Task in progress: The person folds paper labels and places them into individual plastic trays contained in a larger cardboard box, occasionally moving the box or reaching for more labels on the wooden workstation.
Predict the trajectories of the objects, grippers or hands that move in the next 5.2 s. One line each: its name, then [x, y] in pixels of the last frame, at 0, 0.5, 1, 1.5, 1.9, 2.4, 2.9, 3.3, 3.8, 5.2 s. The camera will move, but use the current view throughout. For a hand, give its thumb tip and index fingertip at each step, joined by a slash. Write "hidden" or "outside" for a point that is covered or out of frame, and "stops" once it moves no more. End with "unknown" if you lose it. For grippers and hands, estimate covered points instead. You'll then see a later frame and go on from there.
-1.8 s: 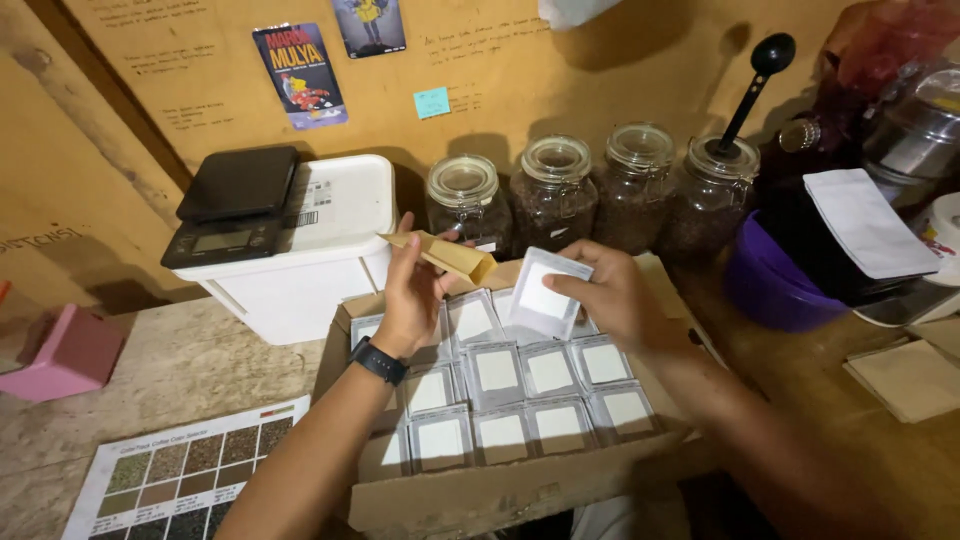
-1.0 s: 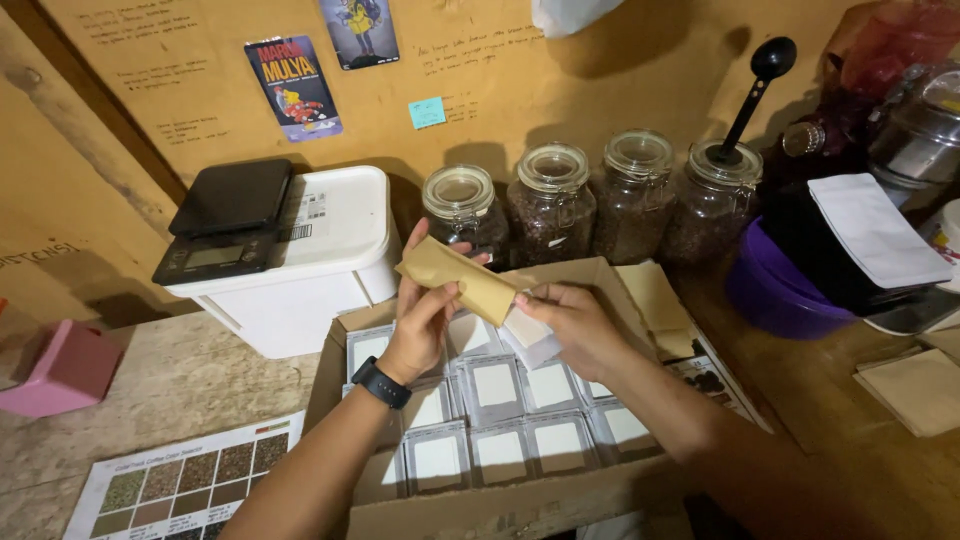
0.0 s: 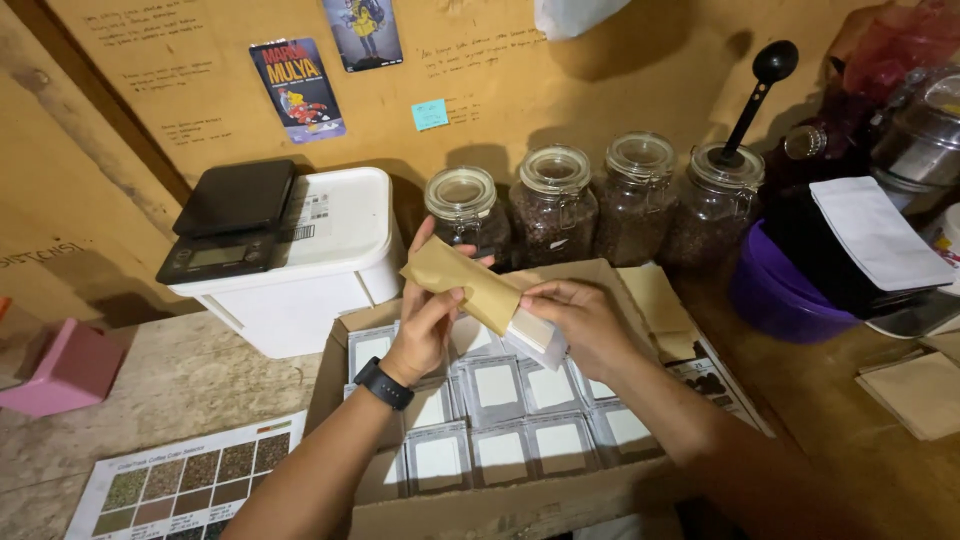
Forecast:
brown paper envelope: [462, 283] [465, 286] [473, 287] [475, 280] [477, 271] [459, 285] [462, 288] [465, 294] [483, 306] [527, 270]
white drip coffee sachet: [535, 337] [539, 328] [539, 326] [546, 306] hidden hidden hidden hidden hidden hidden
left hand: [460, 294]/[427, 223] [462, 297]/[429, 225] [471, 300]/[436, 226] [470, 298]/[419, 224] [451, 273]/[437, 249] [447, 275]/[436, 246] [443, 277]/[448, 257] [435, 274]/[455, 264] [456, 282]/[483, 273] [474, 290]/[471, 270]
right hand: [524, 302]/[528, 294] [530, 305]/[533, 285] [534, 304]/[540, 277] [541, 302]/[544, 271] [542, 292]/[543, 276] [517, 311]/[517, 307] [515, 313]/[509, 305] [506, 323]/[504, 313] [498, 333]/[507, 334] [530, 311]/[552, 317]

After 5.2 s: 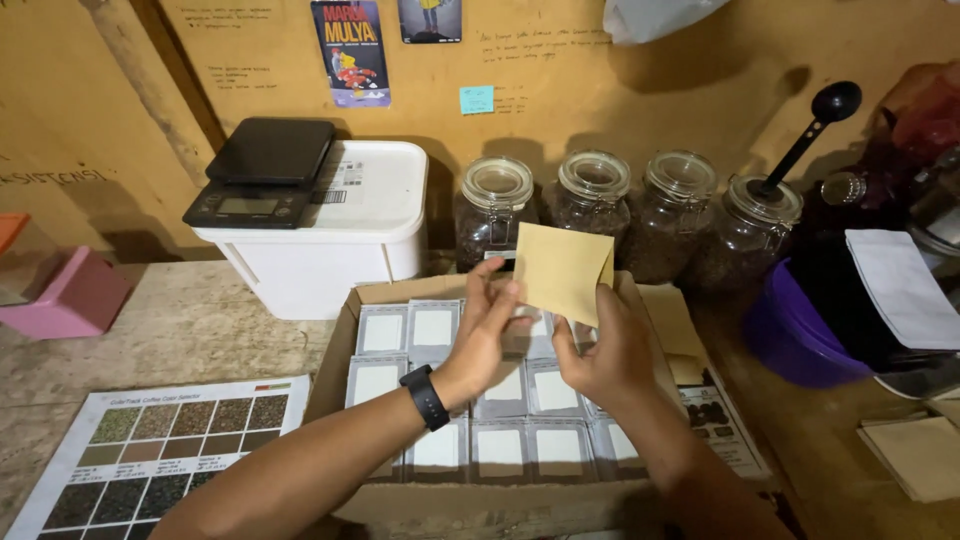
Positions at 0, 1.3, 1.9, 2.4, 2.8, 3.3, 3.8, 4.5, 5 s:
brown paper envelope: [562, 272] [543, 309] [532, 325] [562, 267] [862, 306] outside [932, 458] stops
left hand: [506, 283]/[502, 262] [552, 306]/[551, 302] [520, 275]/[535, 294] [548, 322]/[543, 330] [557, 346]/[553, 355] [554, 362]/[551, 367] [492, 361]/[489, 374] [512, 368]/[506, 378] [517, 366]/[510, 368]
right hand: [560, 313]/[583, 322] [576, 302]/[570, 300] [556, 315]/[574, 335] [624, 291]/[625, 305] [926, 360]/[905, 335] outside outside [890, 452]/[939, 440] [897, 453]/[957, 443]

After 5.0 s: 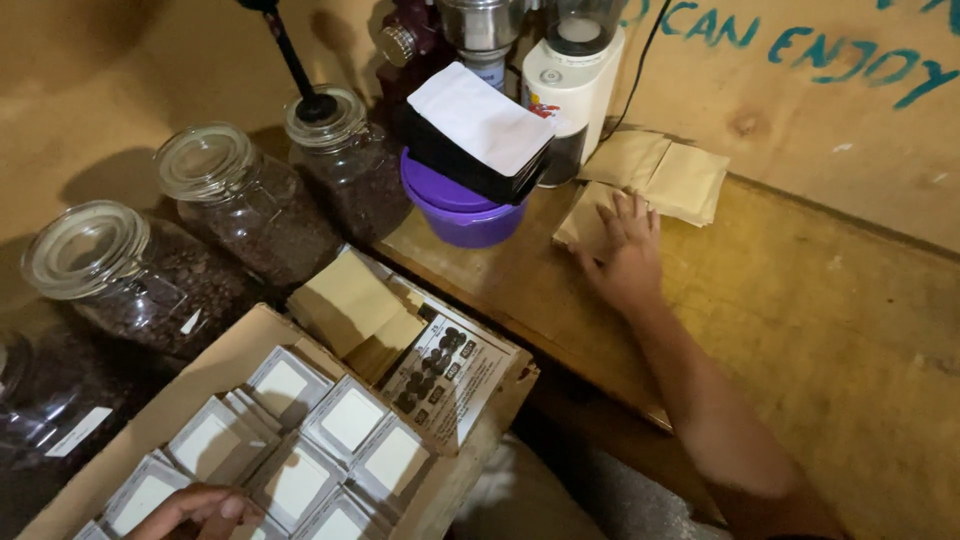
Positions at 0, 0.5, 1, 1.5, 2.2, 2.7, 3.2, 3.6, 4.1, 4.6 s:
brown paper envelope: [345, 303] [345, 303] [345, 303] [345, 303] [345, 303] [342, 306] [362, 278] [339, 332] [253, 440] [207, 436]
left hand: [239, 497]/[240, 500] [236, 500]/[246, 506] [246, 506]/[259, 505] [239, 514]/[247, 517] [188, 500]/[194, 498] [190, 505]/[199, 499] [190, 508]/[194, 503] [206, 504]/[211, 490] [178, 496]/[190, 475] [124, 485]/[134, 480]
right hand: [576, 245]/[598, 205] [587, 246]/[601, 207] [592, 251]/[605, 213] [578, 254]/[592, 224] [377, 337]/[348, 325] [369, 334]/[369, 338] [394, 264]/[389, 264] [388, 309]/[375, 310] [282, 409]/[296, 396] [266, 406]/[275, 377]

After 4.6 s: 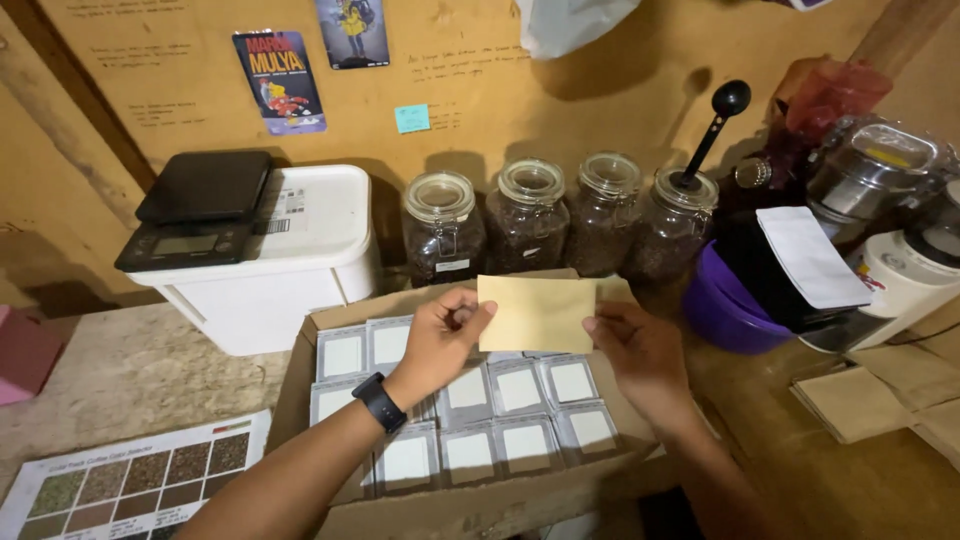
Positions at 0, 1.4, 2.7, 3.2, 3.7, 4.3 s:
brown paper envelope: [535, 315] [511, 299] [485, 300] [495, 327] [501, 340] [508, 326]
left hand: [487, 306]/[487, 308] [487, 303]/[481, 302] [506, 333]/[499, 338] [509, 344]/[501, 275] [511, 355]/[518, 298] [506, 346]/[506, 285]
right hand: [590, 322]/[594, 312] [515, 327]/[514, 313] [510, 335]/[517, 332] [517, 323]/[514, 326] [521, 346]/[528, 372] [541, 337]/[541, 364]

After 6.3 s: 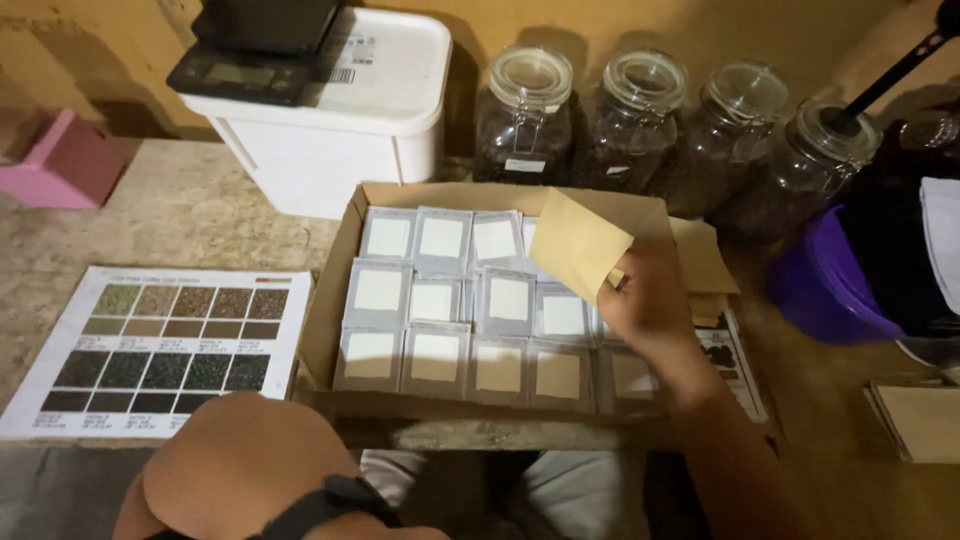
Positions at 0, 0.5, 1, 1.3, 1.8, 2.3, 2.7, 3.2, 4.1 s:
brown paper envelope: [578, 245] [576, 249] [583, 255] [592, 269] [572, 283] [567, 276] [563, 262] [581, 263] [547, 241]
right hand: [585, 265]/[592, 263] [596, 278]/[604, 278] [595, 274]/[602, 268] [616, 289]/[603, 275] [598, 293]/[575, 304] [580, 296]/[585, 319] [584, 293]/[580, 301] [581, 277]/[584, 238] [531, 318]/[564, 322]

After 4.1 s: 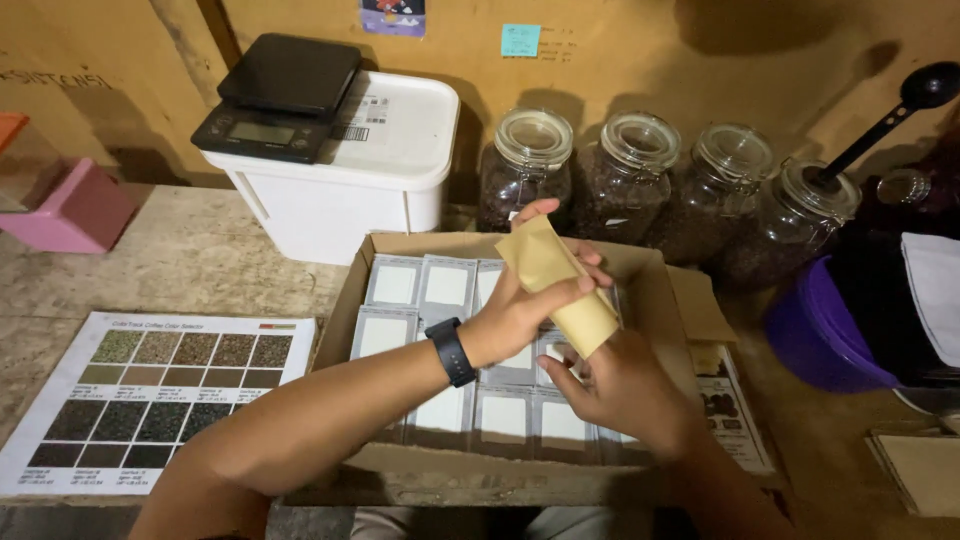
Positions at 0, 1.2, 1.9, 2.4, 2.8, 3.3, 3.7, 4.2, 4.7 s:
brown paper envelope: [558, 283] [527, 250] [505, 232] [505, 232] [501, 228] [502, 229] [507, 226] [513, 230] [528, 239]
white drip coffee sachet: hidden [549, 301] [549, 301] [548, 290] [578, 273] [597, 270] [593, 287] [602, 284] [606, 280]
left hand: [588, 287]/[553, 206] [516, 206]/[500, 184] [471, 182]/[484, 175] [467, 175]/[500, 177] [465, 174]/[498, 175] [471, 182]/[464, 171] [494, 190]/[464, 168] [509, 203]/[470, 167] [532, 223]/[490, 168]
right hand: [543, 357]/[574, 362] [592, 323]/[583, 312] [572, 337]/[571, 309] [547, 322]/[543, 301] [598, 283]/[595, 274] [621, 269]/[625, 234] [617, 272]/[614, 246] [614, 271]/[607, 249] [600, 272]/[607, 243]

